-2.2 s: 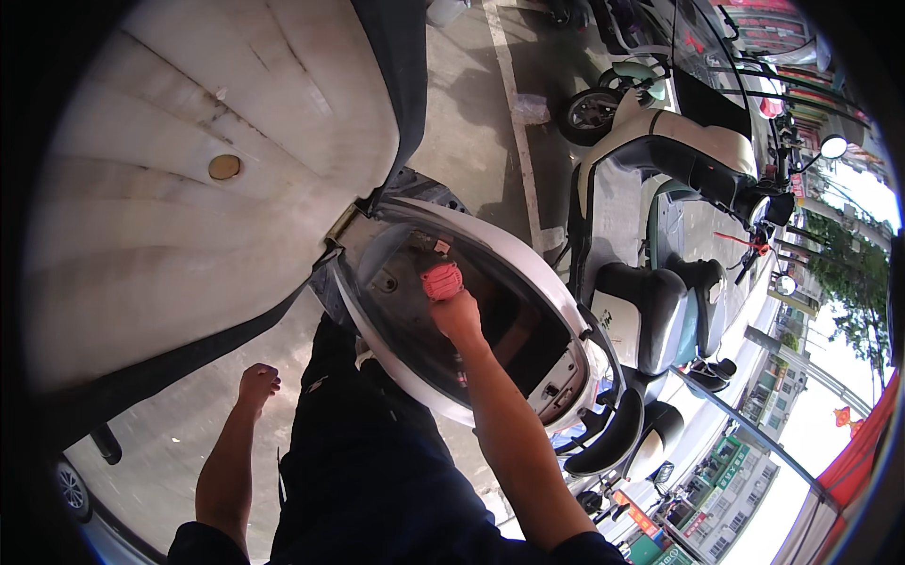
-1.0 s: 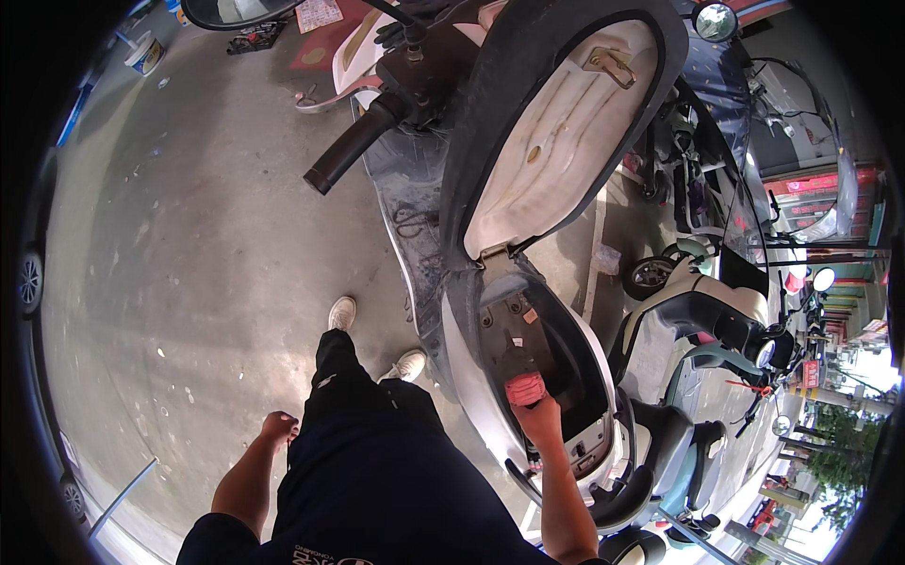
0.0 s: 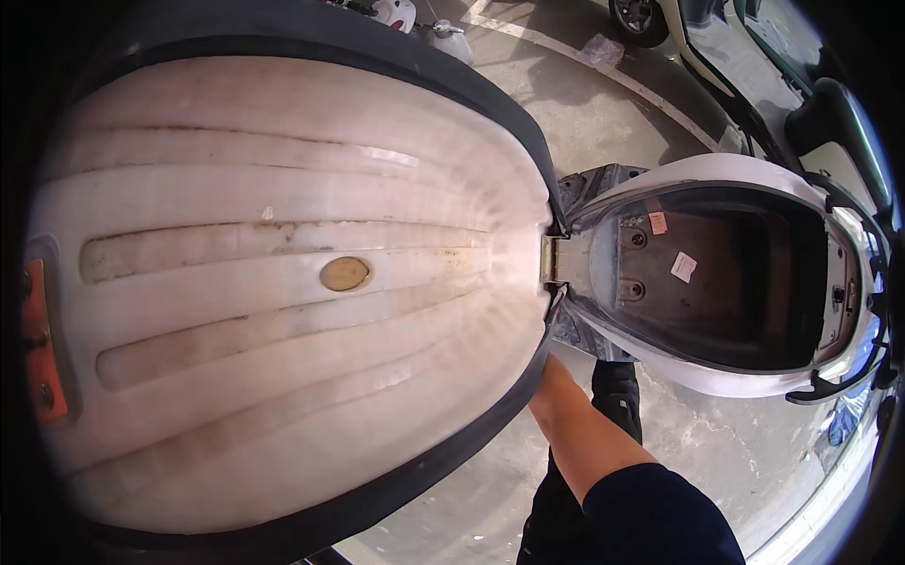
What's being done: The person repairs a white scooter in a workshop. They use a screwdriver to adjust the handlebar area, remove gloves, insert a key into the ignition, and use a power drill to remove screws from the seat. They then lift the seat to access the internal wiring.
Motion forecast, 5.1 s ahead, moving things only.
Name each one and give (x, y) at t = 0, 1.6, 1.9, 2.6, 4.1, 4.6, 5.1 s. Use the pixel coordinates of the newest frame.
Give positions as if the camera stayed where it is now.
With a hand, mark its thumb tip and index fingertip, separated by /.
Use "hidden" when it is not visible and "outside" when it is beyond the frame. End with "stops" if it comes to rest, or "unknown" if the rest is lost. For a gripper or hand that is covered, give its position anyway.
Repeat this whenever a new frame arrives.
scooter seat with attached storage bucket: (474, 268) (691, 296) (561, 321) outside (505, 477) (562, 435) (563, 418)
right hand: (507, 340)/(503, 323) (850, 328)/(848, 338) unknown

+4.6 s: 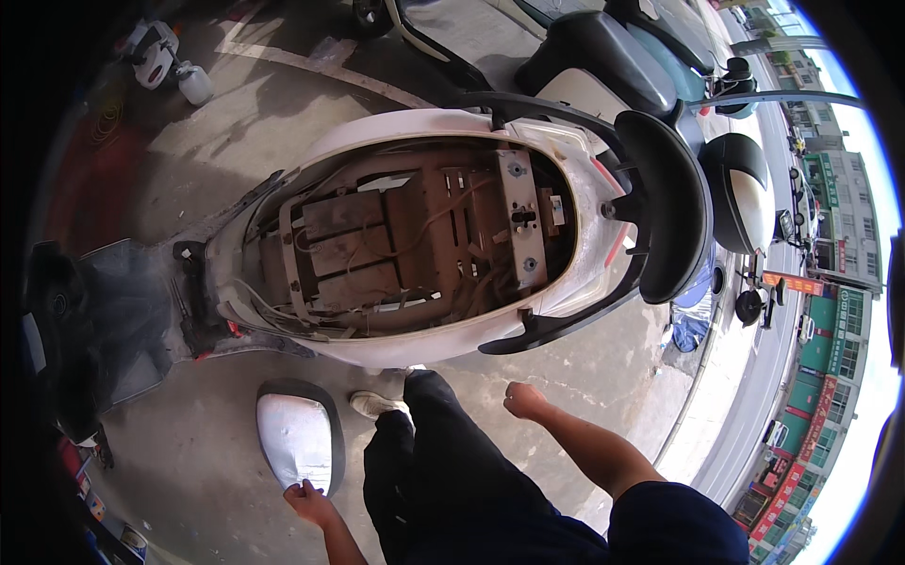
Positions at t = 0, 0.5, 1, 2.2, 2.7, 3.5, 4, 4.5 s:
scooter seat with attached storage bucket: (298, 439) (296, 423) (288, 403) (288, 403) (288, 403) hidden hidden hidden
wiring bundle with grey connectors: (413, 298) (413, 298) (413, 298) (413, 298) (413, 298) (441, 334) (439, 314) (438, 301)
left hand: (303, 480)/(298, 485) (271, 450)/(266, 449) (199, 279)/(203, 295) (196, 276)/(203, 284) (279, 267)/(277, 261) (429, 357)/(430, 351) (413, 343)/(411, 354) (418, 324)/(409, 324)
right hand: (508, 401)/(508, 398) (640, 319)/(627, 313) (630, 295)/(626, 307) (637, 293)/(623, 303) stops

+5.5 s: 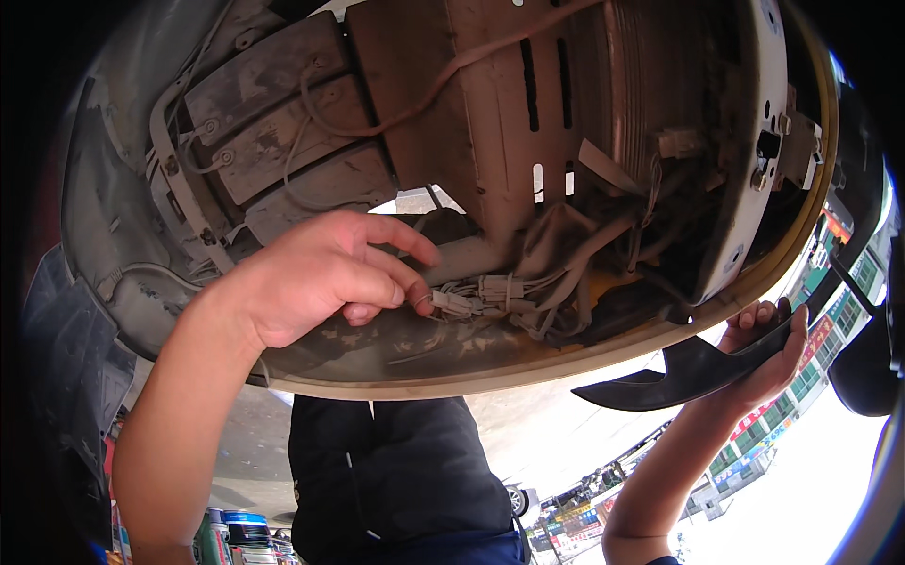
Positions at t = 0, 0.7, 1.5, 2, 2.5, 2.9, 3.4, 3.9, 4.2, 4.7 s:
wiring bundle with grey connectors: (478, 297) (483, 298) (488, 299) (496, 299) (505, 308) (495, 303) (496, 296) (497, 307) stops
beige plug on thin wires: (679, 143) (679, 143) (679, 143) (679, 143) (679, 143) (679, 143) (679, 143) (634, 139) (597, 140) (579, 152)
left hand: (397, 300)/(430, 264) (453, 332)/(438, 305) (456, 335)/(437, 329) (480, 330)/(468, 283) (491, 330)/(477, 291) (474, 315)/(465, 288) (480, 304)/(470, 268) (608, 195)/(594, 191) (572, 209)/(568, 196) (564, 226)/(556, 197)

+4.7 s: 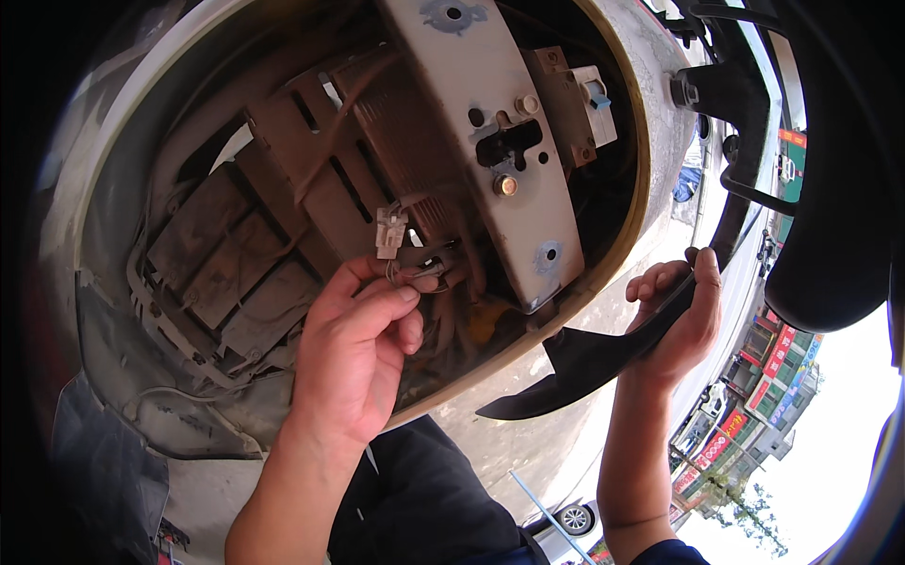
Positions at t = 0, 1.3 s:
beige plug on thin wires: (390, 232) (425, 202)
left hand: (407, 289)/(400, 267) (379, 261)/(380, 257)

